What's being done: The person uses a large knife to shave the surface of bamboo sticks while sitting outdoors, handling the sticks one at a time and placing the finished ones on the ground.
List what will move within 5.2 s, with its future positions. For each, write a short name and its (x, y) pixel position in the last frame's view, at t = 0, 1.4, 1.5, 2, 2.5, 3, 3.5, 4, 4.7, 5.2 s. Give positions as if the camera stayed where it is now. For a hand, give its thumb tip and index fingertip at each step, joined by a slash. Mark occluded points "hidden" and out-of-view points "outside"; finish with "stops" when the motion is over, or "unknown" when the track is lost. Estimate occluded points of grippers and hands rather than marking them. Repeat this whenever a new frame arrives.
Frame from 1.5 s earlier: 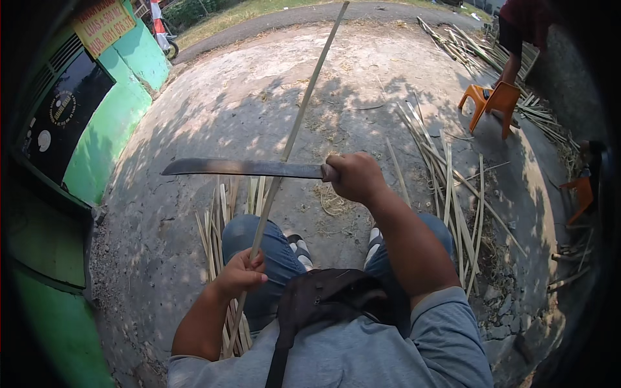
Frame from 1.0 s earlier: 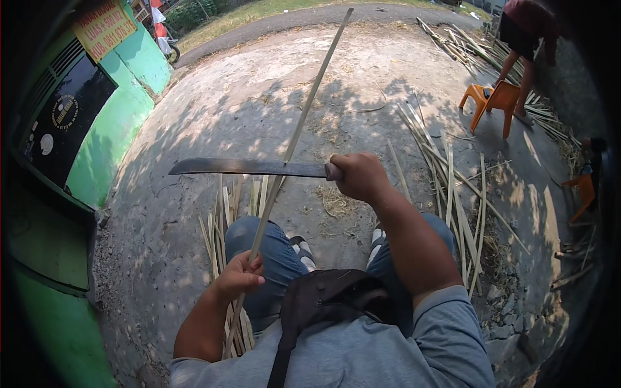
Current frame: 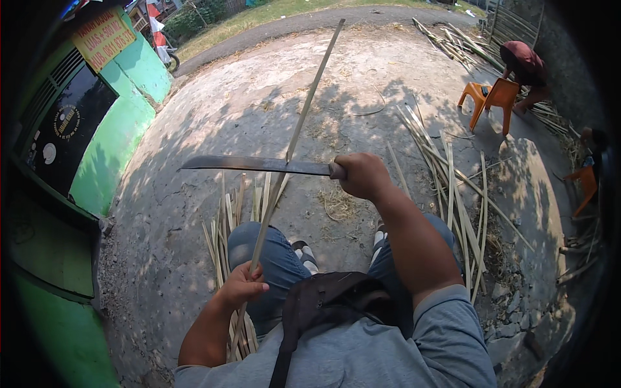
large machete knife: (276, 166) (263, 196) (259, 229) (284, 135) (296, 133) (265, 194) (255, 243) (257, 206) (259, 227) (269, 175)
thin bamboo strip: (281, 177) (273, 181) (276, 179) (259, 167) (272, 180) (282, 190) (272, 192) (272, 194) (291, 190) (276, 189)
left hand: (269, 285)/(254, 273) (252, 301)/(241, 290) (253, 301)/(241, 290) (245, 310)/(232, 301) (253, 304)/(241, 295) (256, 303)/(247, 298) (255, 298)/(245, 295) (260, 293)/(249, 292) (267, 288)/(253, 287) (261, 290)/(246, 290)
right hand: (338, 170)/(342, 170) (329, 188)/(329, 186) (318, 205)/(318, 202) (344, 159)/(347, 159) (345, 162)/(347, 162) (329, 187)/(333, 184) (307, 212)/(314, 208) (318, 199)/(320, 195) (318, 206)/(320, 203) (327, 183)/(331, 182)

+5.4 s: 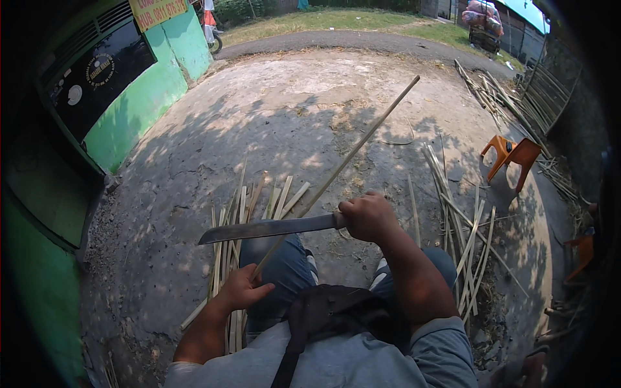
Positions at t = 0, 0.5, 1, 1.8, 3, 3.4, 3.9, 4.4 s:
large machete knife: (285, 226) (291, 204) (330, 154) (421, 133) hidden hidden hidden hidden
thin bamboo strip: (316, 195) (306, 187) (308, 188) (240, 192) hidden hidden hidden hidden
wider bamboo strip: (473, 238) (473, 238) (473, 238) (473, 238) (473, 238) (494, 244) (489, 245) (497, 247)
left hand: (273, 286)/(257, 281) (271, 283)/(255, 280) (268, 285)/(252, 282) (218, 285)/(207, 287) (220, 317)/(217, 316) (221, 315)/(217, 312) (224, 314)/(223, 316) (241, 213)/(239, 210)
right hand: (346, 214)/(350, 211) (350, 209)/(355, 207) (376, 186)/(380, 187) (405, 176)/(406, 176) (440, 308)/(445, 311) (427, 319)/(434, 320) (429, 317)/(438, 316) (465, 281)/(462, 281)

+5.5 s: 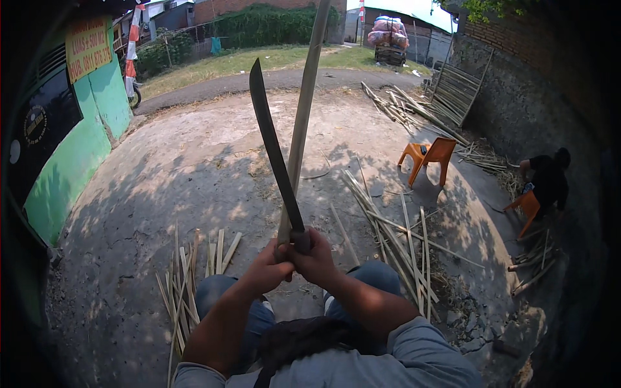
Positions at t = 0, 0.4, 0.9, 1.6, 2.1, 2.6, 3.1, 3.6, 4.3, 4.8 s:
large machete knife: (279, 170) (264, 168) (294, 147) (226, 262) (229, 273) (227, 275) (216, 276) (223, 254) (232, 223) (230, 231)
wider bamboo strip: (302, 121) (303, 146) (304, 164) (260, 203) (254, 209) (253, 201) (239, 203) (259, 181) (259, 186) (269, 187)
left hand: (297, 263)/(297, 243) (282, 262)/(279, 263) (270, 288)/(273, 293) (246, 332)/(228, 327) (249, 328)/(231, 325) (247, 315)/(230, 315) (245, 307)/(230, 308) (247, 297)/(230, 298) stops
right hand: (285, 245)/(290, 235) (283, 239)/(287, 228) (284, 221)/(288, 210) (283, 250)/(287, 245) (278, 256)/(283, 252) (278, 252)/(283, 250) (268, 260)/(271, 259) (282, 256)/(282, 245) (282, 237)/(290, 235) (284, 239)/(289, 238)

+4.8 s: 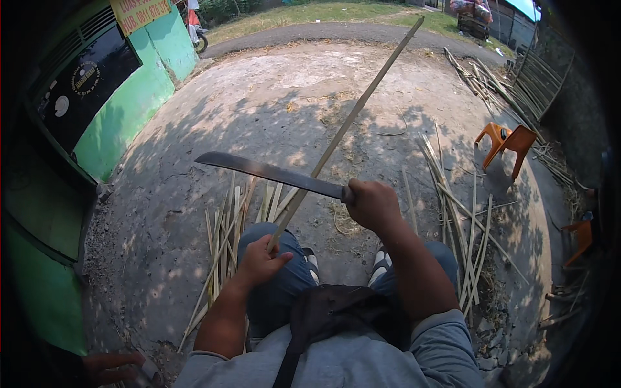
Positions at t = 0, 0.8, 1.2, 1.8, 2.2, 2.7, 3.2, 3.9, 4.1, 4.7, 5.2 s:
large machete knife: (288, 178) (299, 176) (305, 160) (311, 158) (275, 222) (283, 201) (323, 151) (320, 154) (283, 209) (301, 173) (374, 115)
wider bamboo strip: (341, 134) (342, 142) (344, 133) (346, 133) (348, 142) (354, 149) (348, 142) (352, 146) (354, 145) (349, 139) (348, 138)
right hand: (347, 196)/(353, 196) (349, 199)/(356, 201) (362, 182)/(369, 184) (364, 180)/(371, 183) (335, 211)/(341, 211) (346, 204)/(351, 204) (371, 177)/(379, 182) (370, 182)/(377, 183) (349, 204)/(352, 200) (359, 191)/(365, 190) (394, 166)/(397, 168)

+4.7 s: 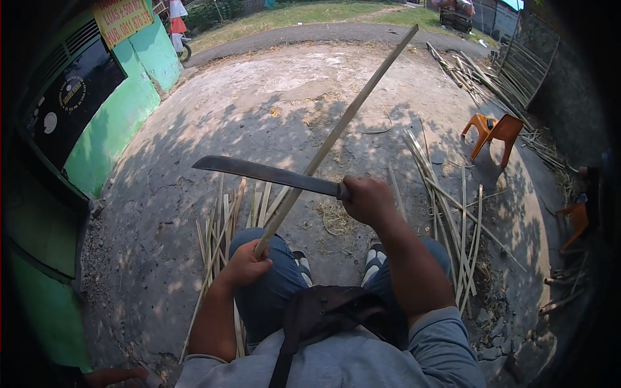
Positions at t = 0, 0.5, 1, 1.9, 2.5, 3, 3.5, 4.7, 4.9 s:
large machete knife: (285, 178) (354, 114) (300, 155) (316, 140) (318, 137) (279, 212) (299, 158) (353, 102) (287, 114)
wider bamboo strip: (331, 141) (330, 140) (331, 142) (333, 145) (329, 142) (333, 145) (335, 144) (357, 152) (351, 154)
left hand: (272, 261)/(265, 256) (272, 261)/(265, 256) (271, 260)/(263, 257) (272, 260)/(265, 258) (271, 260)/(264, 257) (271, 261)/(263, 258) (273, 261)/(265, 257) (276, 282)/(266, 277) (274, 289)/(266, 284)
right hand: (344, 191)/(350, 190) (378, 164)/(382, 165) (357, 178)/(363, 178) (357, 179)/(361, 179) (360, 176)/(365, 177) (340, 203)/(343, 201) (352, 188)/(356, 185) (336, 185)/(337, 177) (321, 202)/(324, 192)

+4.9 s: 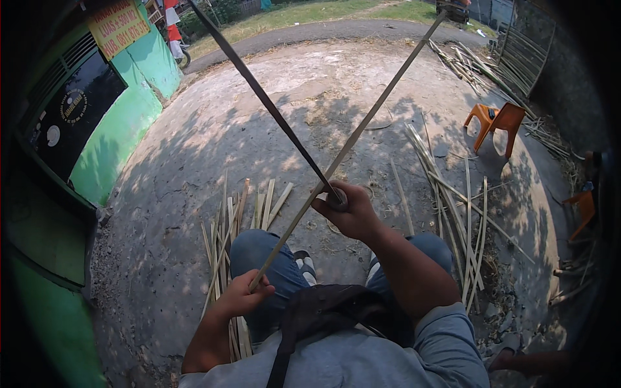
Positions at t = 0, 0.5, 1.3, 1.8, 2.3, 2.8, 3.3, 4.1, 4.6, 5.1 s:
large machete knife: (277, 116) (263, 227) (281, 201) (278, 205) (287, 183) (283, 182) (268, 221) (279, 195) (277, 190) (265, 225)
wider bamboo strip: (343, 152) (302, 178) (291, 200) (291, 204) (292, 207) (291, 205) (291, 205) (290, 203) stops
left hand: (274, 289)/(266, 285) (260, 308)/(248, 306) (243, 310)/(249, 322) (251, 311)/(246, 320) stops
right hand: (315, 202)/(317, 191) (320, 218)/(330, 215) (336, 214)/(337, 209) (333, 214)/(335, 212) (338, 198)/(341, 200) (333, 200)/(338, 200) (329, 216)/(329, 214) (334, 210)/(335, 207) (330, 203)/(334, 204) (326, 214)/(329, 212)

